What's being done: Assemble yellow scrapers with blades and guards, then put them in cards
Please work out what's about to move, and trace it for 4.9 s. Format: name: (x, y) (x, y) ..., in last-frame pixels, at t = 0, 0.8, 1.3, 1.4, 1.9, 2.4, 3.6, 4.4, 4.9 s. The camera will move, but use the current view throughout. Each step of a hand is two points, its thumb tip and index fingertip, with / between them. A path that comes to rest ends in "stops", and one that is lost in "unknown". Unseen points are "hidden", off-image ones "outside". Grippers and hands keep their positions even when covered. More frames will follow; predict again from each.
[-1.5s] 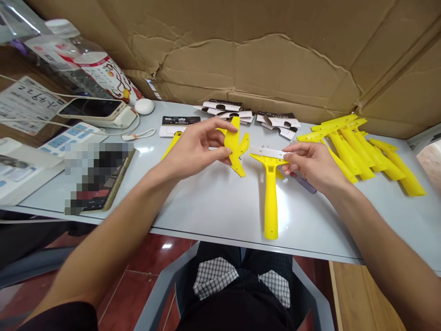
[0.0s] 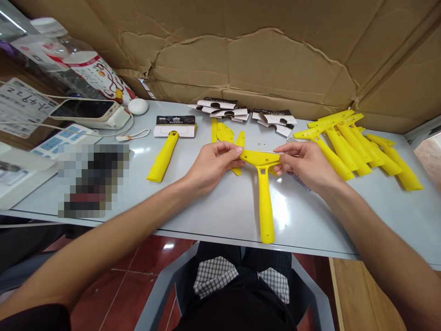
yellow guard plate: (260, 157) (261, 160) (262, 161) (262, 161) (262, 160) (261, 161) (258, 161) (263, 164) (255, 166)
left hand: (246, 147)/(240, 152) (253, 158)/(236, 154) (251, 156)/(246, 154) (252, 155)/(249, 159) (252, 157)/(249, 166) (251, 156)/(247, 166) (247, 156)/(244, 165) (252, 160)/(249, 169) (255, 162)/(252, 172)
right hand: (273, 158)/(274, 153) (273, 146)/(272, 153) (271, 158)/(274, 151) (271, 159)/(274, 151) (271, 158)/(274, 150) (268, 160)/(272, 154) (301, 157)/(290, 158) (280, 150)/(275, 155) (260, 162)/(254, 167)

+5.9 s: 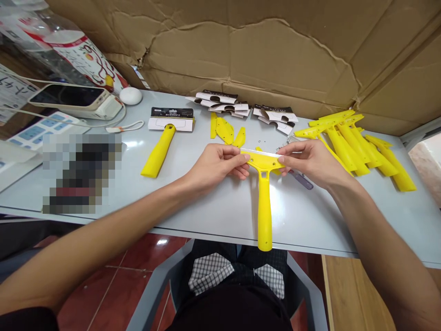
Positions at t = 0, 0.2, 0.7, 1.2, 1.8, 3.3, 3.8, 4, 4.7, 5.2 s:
yellow scraper with metal blade: (264, 195) (263, 195) (266, 197) (268, 197) (267, 196) (267, 188) (264, 186) stops
yellow guard plate: (263, 162) (262, 163) (260, 164) (256, 164) (260, 164) (261, 155) stops
left hand: (253, 156)/(251, 165) (253, 157)/(250, 165) (254, 161)/(251, 169) (256, 161)/(252, 169) (253, 160)/(251, 168) (252, 153)/(247, 160) (248, 153)/(244, 140) (247, 162)/(253, 145) (241, 160)/(252, 151) (240, 159)/(252, 150)
right hand: (274, 160)/(274, 158) (274, 162)/(274, 159) (268, 162)/(264, 166) (261, 171)/(257, 172) (270, 162)/(263, 165) (270, 150)/(273, 157) stops

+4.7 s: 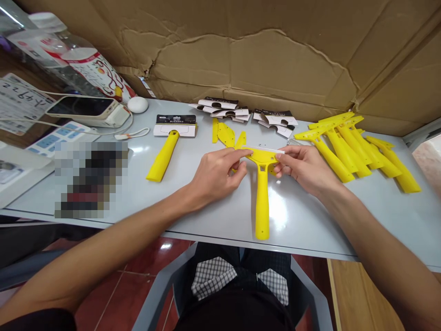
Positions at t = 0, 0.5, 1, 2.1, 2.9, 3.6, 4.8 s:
yellow scraper with metal blade: (263, 188) (263, 189) (263, 189) (246, 168) (247, 167) (250, 172) (232, 178)
left hand: (242, 163)/(252, 154) (241, 162)/(252, 153) (242, 163)/(251, 158) (252, 170)/(255, 147) (248, 171)/(252, 153) (251, 178)/(258, 158) (251, 163)/(241, 178)
right hand: (270, 154)/(274, 158) (270, 155)/(275, 158) (271, 155)/(275, 158) (267, 162)/(266, 150) (264, 163)/(263, 153) (265, 168)/(270, 158) (295, 159)/(287, 163)

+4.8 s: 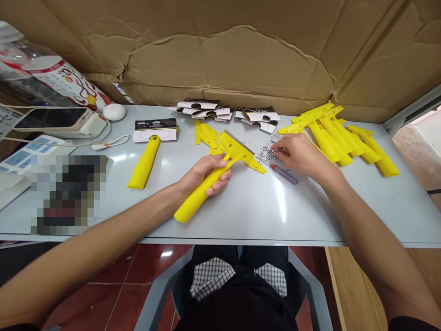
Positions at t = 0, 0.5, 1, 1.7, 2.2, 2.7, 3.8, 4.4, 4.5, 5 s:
left hand: (231, 162)/(223, 177) (224, 161)/(216, 180) (219, 163)/(210, 183) (225, 163)/(217, 183) (224, 163)/(216, 183) (227, 165)/(220, 179) (229, 172)/(226, 180) (236, 176)/(222, 180) (236, 176)/(220, 179) (240, 177)/(221, 176)
right hand: (279, 154)/(272, 158) (278, 154)/(275, 162) (279, 152)/(274, 153) (253, 156)/(243, 157) (247, 158)/(243, 163) (248, 159)/(245, 162) (240, 169)/(250, 153) stops

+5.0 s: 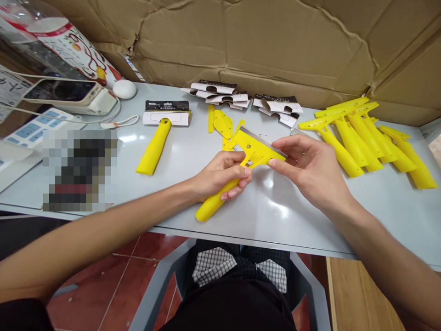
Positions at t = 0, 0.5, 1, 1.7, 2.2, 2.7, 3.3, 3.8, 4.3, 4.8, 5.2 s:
yellow scraper with metal blade: (232, 182) (231, 181) (231, 180) (232, 180) (234, 174) (234, 181) (235, 183) (242, 166) (249, 186) (260, 189) (268, 193)
yellow guard plate: hidden hidden hidden hidden hidden hidden hidden hidden (274, 167) (284, 164) (287, 167)
left hand: (259, 174)/(237, 171) (259, 171)/(237, 167) (257, 167)/(246, 167) (259, 167)/(251, 167) (256, 171)/(246, 171) (255, 170)/(247, 173) (259, 174)/(246, 178) (248, 169)/(258, 152) (258, 175)/(261, 164) (250, 161)/(256, 159) (262, 165)/(266, 168)
right hand: (260, 165)/(271, 148) (261, 163)/(269, 146) (263, 161)/(268, 146) (264, 154)/(267, 147) (259, 160)/(269, 154) (271, 157)/(265, 160) (276, 165)/(267, 164) (279, 131)/(269, 147) (264, 163)/(269, 156) (274, 161)/(273, 154) (280, 161)/(275, 155)

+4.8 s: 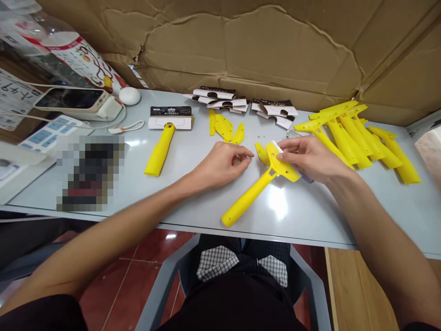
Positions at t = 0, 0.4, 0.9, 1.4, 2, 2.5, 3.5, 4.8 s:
yellow scraper with metal blade: (260, 187) (267, 190) (263, 191) (259, 194) (259, 194) (256, 194) (261, 167) (235, 157)
yellow guard plate: (280, 163) (283, 165) (280, 168) (278, 172) (277, 172) (276, 174) hidden hidden
small purple and red screwdriver: (307, 177) hidden hidden hidden hidden hidden hidden (292, 151)
left hand: (249, 161)/(255, 160) (260, 164)/(265, 167) (252, 164)/(260, 163) (267, 165)/(264, 163) (270, 159)/(261, 154) (264, 157)/(259, 152) (259, 170)/(269, 149) (256, 143)/(240, 148)
right hand: (272, 160)/(270, 154) (277, 160)/(273, 155) (273, 165)/(270, 159) (269, 167)/(267, 163) (268, 168)/(263, 163) (264, 168)/(262, 165) (268, 142)/(273, 148) (300, 162)/(300, 160)

